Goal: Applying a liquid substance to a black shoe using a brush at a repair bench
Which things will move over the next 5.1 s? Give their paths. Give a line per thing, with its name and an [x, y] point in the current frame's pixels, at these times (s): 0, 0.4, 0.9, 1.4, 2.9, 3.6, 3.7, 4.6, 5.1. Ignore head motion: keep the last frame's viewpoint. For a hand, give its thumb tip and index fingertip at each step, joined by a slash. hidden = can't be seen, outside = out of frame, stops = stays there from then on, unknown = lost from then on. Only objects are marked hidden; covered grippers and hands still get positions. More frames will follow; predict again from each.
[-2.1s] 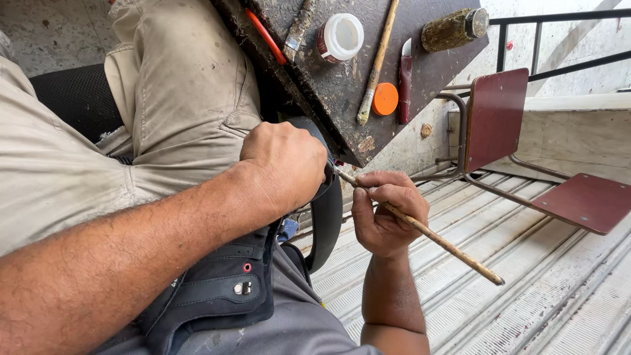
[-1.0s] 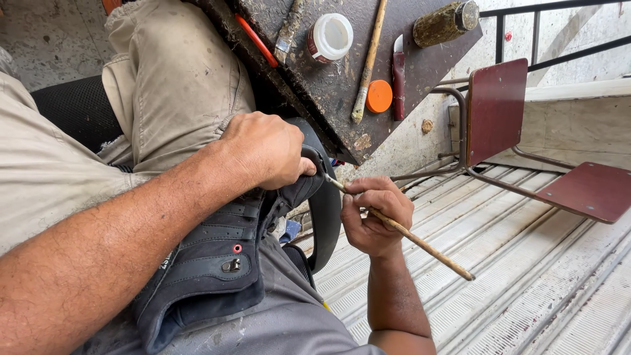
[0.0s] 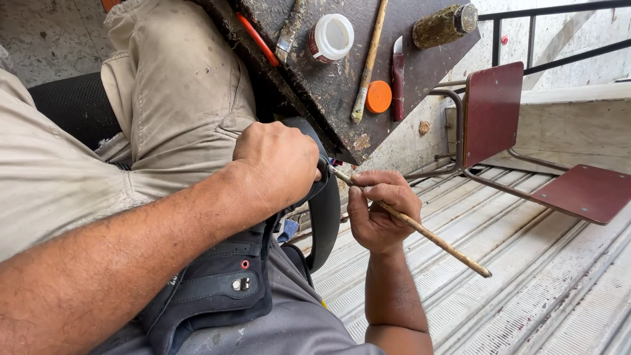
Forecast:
black high-top shoe: [235, 250] [236, 252] [237, 240] [188, 263] [112, 304] [101, 303] [99, 305] [102, 309] [93, 311]
thin wooden-handled brush: [410, 222] [400, 230] [384, 231] [355, 122] [242, 198] [263, 241] [267, 272] [243, 205] [284, 183]
left hand: [313, 162]/[297, 161] [308, 158]/[299, 164] [317, 166]/[292, 154] [289, 233]/[271, 185] [207, 260]/[199, 221] [209, 257]/[208, 226] [207, 260]/[207, 228] [208, 250]/[189, 225] [200, 243]/[178, 217]
right hand: [352, 186]/[367, 198] [345, 187]/[358, 201] [340, 192]/[344, 209] [338, 164]/[297, 161] [236, 229]/[226, 231] [223, 273]/[216, 252] [234, 296]/[230, 296] [229, 235]/[214, 206] [260, 207]/[239, 202]

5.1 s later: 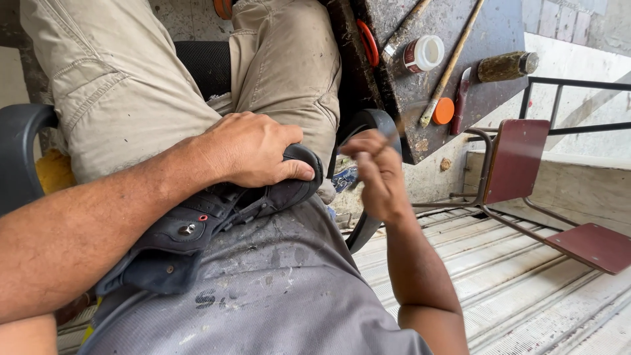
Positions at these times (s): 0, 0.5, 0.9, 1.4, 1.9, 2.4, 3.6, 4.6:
black high-top shoe: [217, 205] [218, 222] [217, 216] [218, 215] [218, 213] [216, 210] [220, 227] [208, 212]
thin wooden-handled brush: [385, 140] [414, 207] [403, 212] [398, 213] [402, 211] [387, 210] [395, 222] [426, 187]
left hand: [315, 169]/[288, 152] [312, 166]/[289, 145] [307, 165]/[288, 145] [308, 164]/[289, 144] [308, 163]/[288, 143] [306, 160]/[286, 143] [308, 170]/[285, 145] [304, 161]/[283, 134]
right hand: [361, 155]/[339, 151] [343, 184]/[360, 190] [335, 185]/[347, 195] [335, 179]/[346, 191] [334, 180]/[347, 193] [326, 186]/[335, 198] [336, 182]/[348, 193] [374, 167]/[370, 169]

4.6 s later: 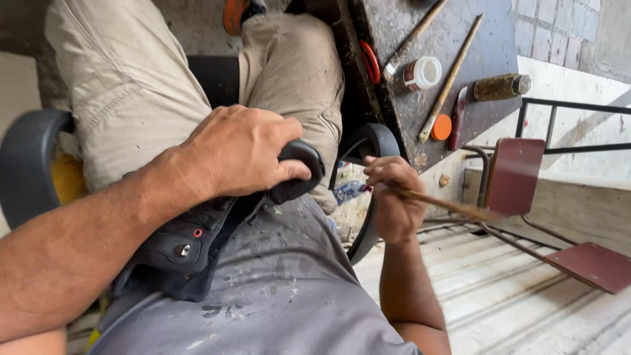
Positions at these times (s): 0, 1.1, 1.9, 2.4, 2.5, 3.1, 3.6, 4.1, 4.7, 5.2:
black high-top shoe: [215, 217] [201, 175] [237, 113] [305, 47] [309, 47] [304, 41] [308, 47] [320, 45] [326, 54] [330, 51]
thin wooden-handled brush: [424, 198] [319, 111] [356, 81] [379, 101] [370, 99] [468, 143] [485, 147] [504, 89] [500, 79] [493, 103]
left hand: [308, 171]/[288, 145] [240, 142]/[226, 130] [297, 102]/[300, 31] [334, 87]/outside [333, 84]/outside [319, 67]/[268, 17] [317, 80]/[288, 33] [320, 85]/[298, 19] [318, 90]/[307, 22] [318, 88]/[307, 23]
right hand: [375, 178]/[371, 180] [287, 151]/[286, 136] [306, 124]/[319, 90] [322, 125]/[347, 102] [321, 124]/[346, 103] [445, 138]/[411, 133] [460, 124]/[441, 129] [465, 81]/[470, 74] [461, 71]/[472, 67] [468, 83]/[472, 97]

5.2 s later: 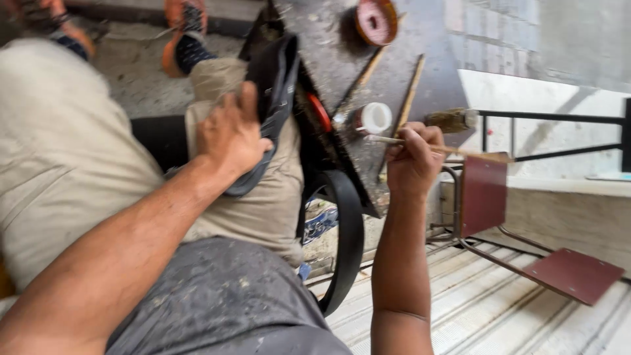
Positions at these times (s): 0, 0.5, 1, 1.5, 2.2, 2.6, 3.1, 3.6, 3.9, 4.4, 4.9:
black high-top shoe: [273, 108] [276, 110] [275, 110] [276, 109] [275, 109] [272, 108] [224, 118] [224, 136] [228, 139] [232, 131] [237, 129]
thin wooden-handled brush: [439, 149] [334, 135] [325, 141] [324, 144] [319, 149] [326, 145] [299, 125] [296, 139] [293, 145] [297, 142] [367, 157]
left hand: [266, 145]/[246, 85] [262, 137]/[256, 82] [261, 130]/[254, 85] [265, 134]/[253, 86] [271, 140]/[253, 82] [271, 144]/[252, 82] [254, 135]/[202, 94] [253, 167]/[209, 129] [256, 170]/[218, 135] [261, 165]/[232, 127] [256, 157]/[209, 114]
right hand: [412, 131]/[419, 143] [293, 149]/[293, 144] [293, 149]/[286, 150] [295, 152]/[286, 152] [291, 154]/[282, 157] [296, 145]/[289, 140] [288, 145]/[270, 146] [276, 160]/[261, 162] [275, 167]/[261, 165] [282, 161]/[269, 159] [329, 147]/[318, 154]

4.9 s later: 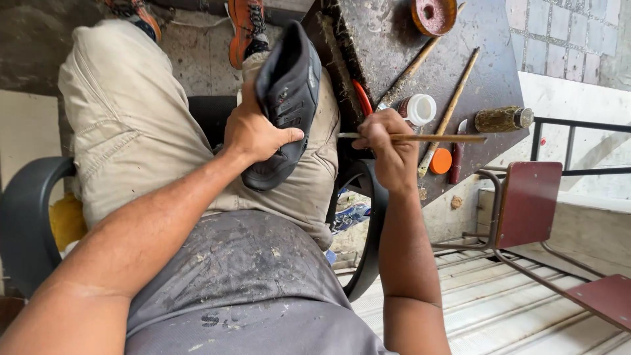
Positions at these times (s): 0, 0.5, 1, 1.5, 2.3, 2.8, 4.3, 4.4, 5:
black high-top shoe: [286, 105] [298, 112] [300, 112] [299, 111] [294, 109] [293, 113] stops
thin wooden-handled brush: [412, 137] [353, 148] [345, 151] [346, 152] [349, 153] [354, 148] [322, 165] [326, 159] [317, 174]
left hand: [301, 132]/[261, 89] [302, 138]/[276, 91] [301, 138]/[280, 88] [302, 137]/[279, 93] [302, 138]/[276, 94] [287, 157]/[271, 79] [278, 164]/[264, 88] stops
right hand: [375, 125]/[362, 132] [321, 150]/[318, 149] [322, 145]/[315, 150] [320, 156]/[316, 159] [315, 172]/[314, 171] [317, 162]/[314, 158] [295, 170]/[293, 175] [298, 165]/[297, 171] [294, 174]/[292, 180]

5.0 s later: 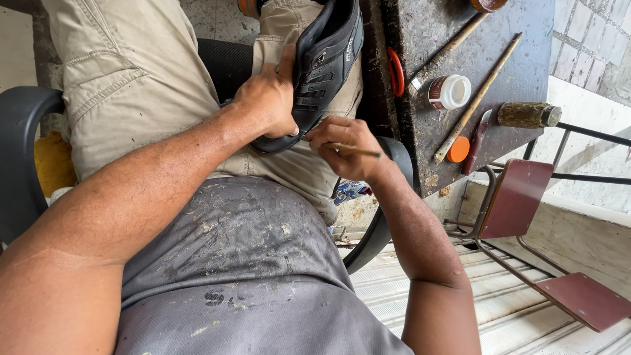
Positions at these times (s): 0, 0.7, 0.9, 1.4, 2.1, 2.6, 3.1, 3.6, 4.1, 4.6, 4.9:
black high-top shoe: [317, 75] [315, 74] [317, 78] [307, 75] [339, 47] [342, 52] stops
thin wooden-handled brush: [343, 147] [470, 133] [517, 134] [510, 110] [515, 146] [414, 110] [397, 108] [394, 114] stops
left hand: [294, 132]/[293, 37] [309, 132]/[288, 60] [306, 130]/[287, 60] [312, 126]/[281, 63] [336, 99]/[312, 35] [330, 108]/[313, 45] [331, 108]/[312, 47] [331, 107]/[309, 48] [331, 107]/[312, 49] [330, 108]/[312, 50] [330, 107]/[311, 44]
right hand: [317, 144]/[315, 150] [435, 114]/[444, 119] [483, 112]/[493, 115] [478, 99]/[492, 91] [508, 125]/[510, 130] [366, 109]/[370, 105] [353, 106]/[357, 108] [349, 112]/[354, 114] [361, 99]/[363, 102] [363, 101]/[365, 103] [363, 94]/[364, 98]

